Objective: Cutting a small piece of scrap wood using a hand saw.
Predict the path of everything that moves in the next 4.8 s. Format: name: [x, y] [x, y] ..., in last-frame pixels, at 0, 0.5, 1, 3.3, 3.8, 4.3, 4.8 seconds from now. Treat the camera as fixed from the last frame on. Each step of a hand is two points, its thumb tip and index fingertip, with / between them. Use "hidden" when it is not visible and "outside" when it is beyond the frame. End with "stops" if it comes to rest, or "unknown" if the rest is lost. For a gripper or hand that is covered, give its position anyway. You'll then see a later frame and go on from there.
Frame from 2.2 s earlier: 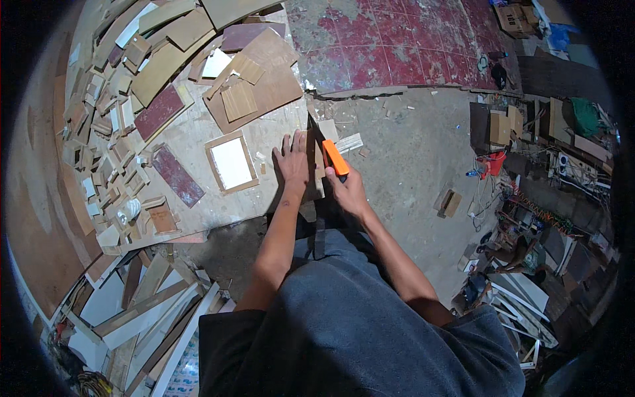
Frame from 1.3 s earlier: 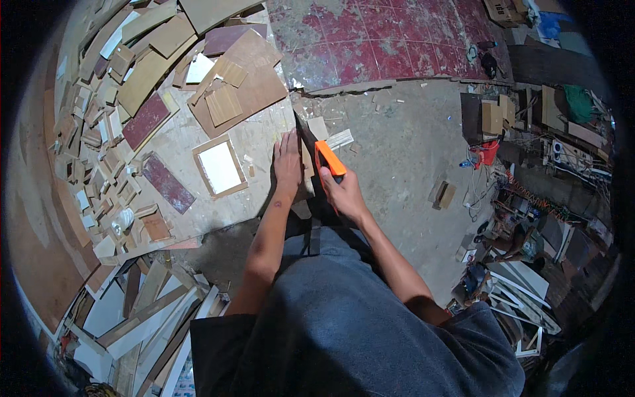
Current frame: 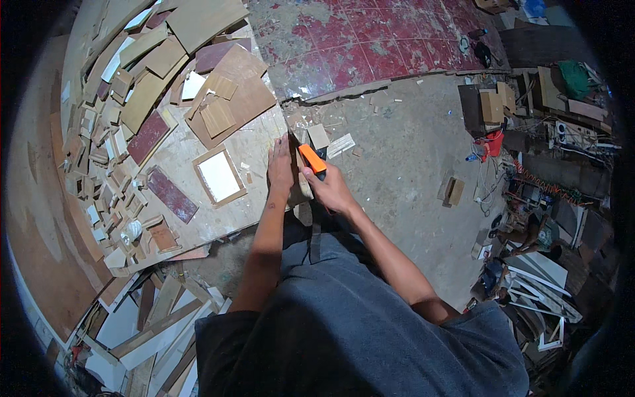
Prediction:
hand saw with orange handle: [304, 150] [309, 154] [307, 154] [303, 154] [311, 157] [312, 164] [313, 164]
right hand: [305, 168]/[307, 168] [309, 176]/[310, 175] [309, 177]/[311, 173] [310, 171]/[312, 176] [314, 173]/[314, 176] [316, 182]/[318, 187] [315, 185]/[316, 187]

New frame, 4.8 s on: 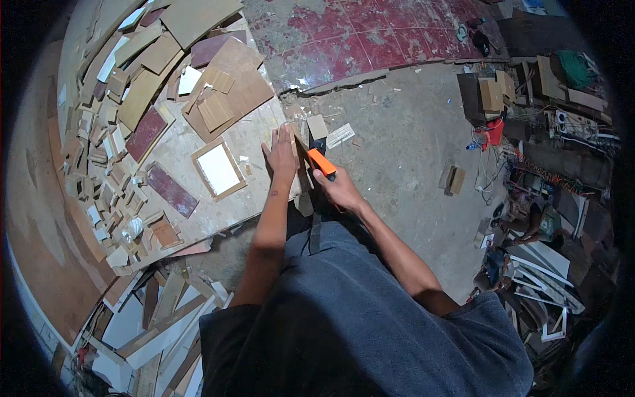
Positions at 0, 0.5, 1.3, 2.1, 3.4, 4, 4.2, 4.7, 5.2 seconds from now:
hand saw with orange handle: [313, 153] [312, 152] [313, 154] [306, 124] [315, 150] stops
right hand: [315, 174]/[316, 176] [315, 170]/[315, 174] [317, 171]/[321, 177] [312, 150]/[316, 143] [309, 160]/[311, 164] [308, 161]/[311, 166] [308, 162]/[313, 164] [309, 160]/[316, 163] [308, 161]/[311, 166]

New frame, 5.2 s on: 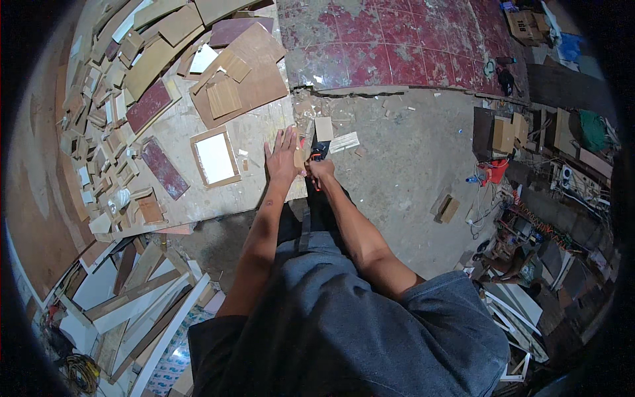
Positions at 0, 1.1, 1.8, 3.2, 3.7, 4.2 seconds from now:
hand saw with orange handle: [314, 155] [311, 160] [340, 146] [310, 199] [319, 194] [313, 192]
small plywood board: [297, 152] [296, 155] [291, 143] [282, 172] stops
thin plywood strip: hidden hidden [328, 147] [278, 230] [293, 223] [292, 221]
left hand: [302, 174]/[294, 132] [301, 174]/[294, 133] [314, 171]/[302, 145] [271, 234]/[280, 226] [288, 223]/[296, 220] [285, 221]/[292, 219]
right hand: [308, 166]/[311, 171] [308, 172]/[307, 171] [337, 174]/[339, 175] [300, 255]/[313, 248] [313, 255]/[325, 248] [311, 250]/[322, 245]

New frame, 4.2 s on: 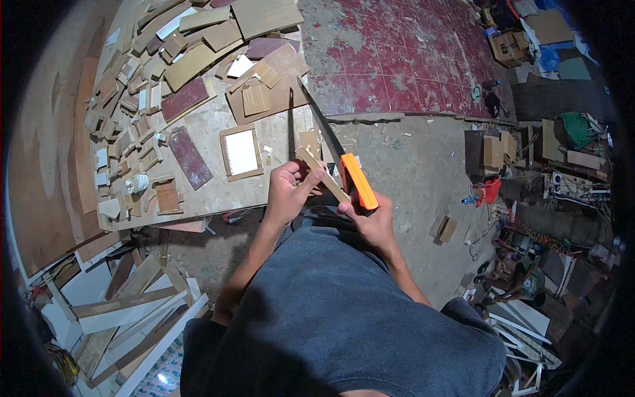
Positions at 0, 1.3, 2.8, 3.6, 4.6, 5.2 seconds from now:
hand saw with orange handle: [340, 153] [379, 125] [330, 144] [319, 120] [311, 120] [328, 118]
thin plywood strip: [323, 176] [338, 204] [301, 188] [324, 163] [300, 147] [323, 152]
left hand: [321, 168]/[324, 173] [344, 202]/[346, 173] [292, 153]/[300, 153] [312, 144]/[313, 140] [288, 136]/[294, 135] [324, 150]/[324, 149]
right hand: [339, 204]/[347, 203] [354, 186]/[366, 164] [349, 194]/[349, 184] [331, 168]/[338, 162] [332, 166]/[335, 159] [337, 167]/[340, 157]

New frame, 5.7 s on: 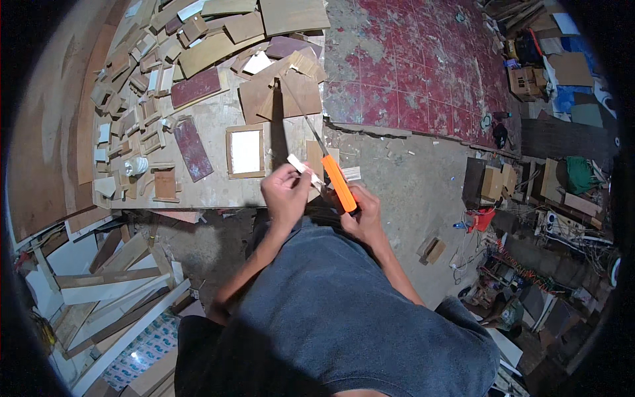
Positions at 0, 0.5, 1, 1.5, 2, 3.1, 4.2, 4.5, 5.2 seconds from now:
hand saw with orange handle: [324, 153] [316, 110] [290, 104] [285, 109] stops
thin plywood strip: [309, 174] [275, 190] [252, 210] [243, 224] [247, 242] [246, 232] [260, 181] [268, 168] [252, 204]
left hand: [310, 172]/[310, 167] [252, 176]/[254, 168] [233, 204]/[237, 192] [224, 225]/[218, 212] [238, 246]/[224, 233] [253, 232]/[229, 224] [267, 194]/[269, 189] [291, 204]/[292, 203] [257, 207]/[253, 196]
right hand: [341, 204]/[341, 195] [326, 162]/[327, 151] [306, 157]/[301, 143] [304, 205]/[298, 178] [286, 234]/[296, 216] [292, 232]/[300, 222] [290, 188]/[300, 192] [295, 185]/[303, 188] [281, 193]/[281, 181]

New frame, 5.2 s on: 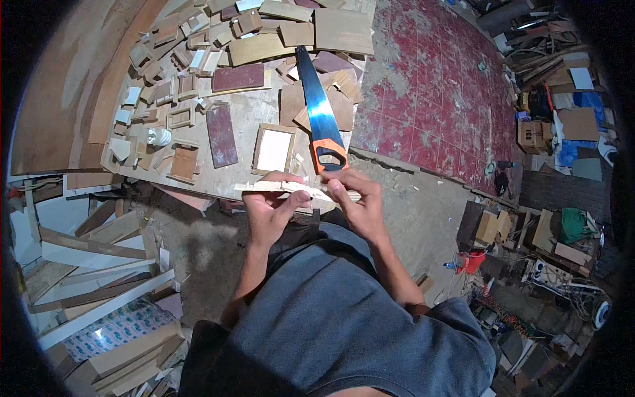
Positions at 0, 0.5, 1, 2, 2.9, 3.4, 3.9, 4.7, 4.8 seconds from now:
thin plywood strip: [297, 190] [255, 205] [267, 208] [274, 205] [309, 193] [307, 187] [305, 187] [317, 185] [316, 183]
left hand: [305, 192]/[300, 182] [273, 207]/[271, 206] [283, 220]/[281, 218] [290, 222]/[287, 215] [286, 220]/[288, 226] [306, 236]/[305, 229] [302, 227]/[304, 230] [298, 213]/[300, 210] [300, 210]/[300, 209]
right hand: [327, 185]/[327, 175] [289, 215]/[285, 208] [294, 229]/[295, 228] [298, 233]/[298, 225] [314, 219]/[313, 215] [312, 212]/[312, 210] [310, 212]/[310, 209] [309, 206]/[311, 201] [310, 204]/[311, 200]

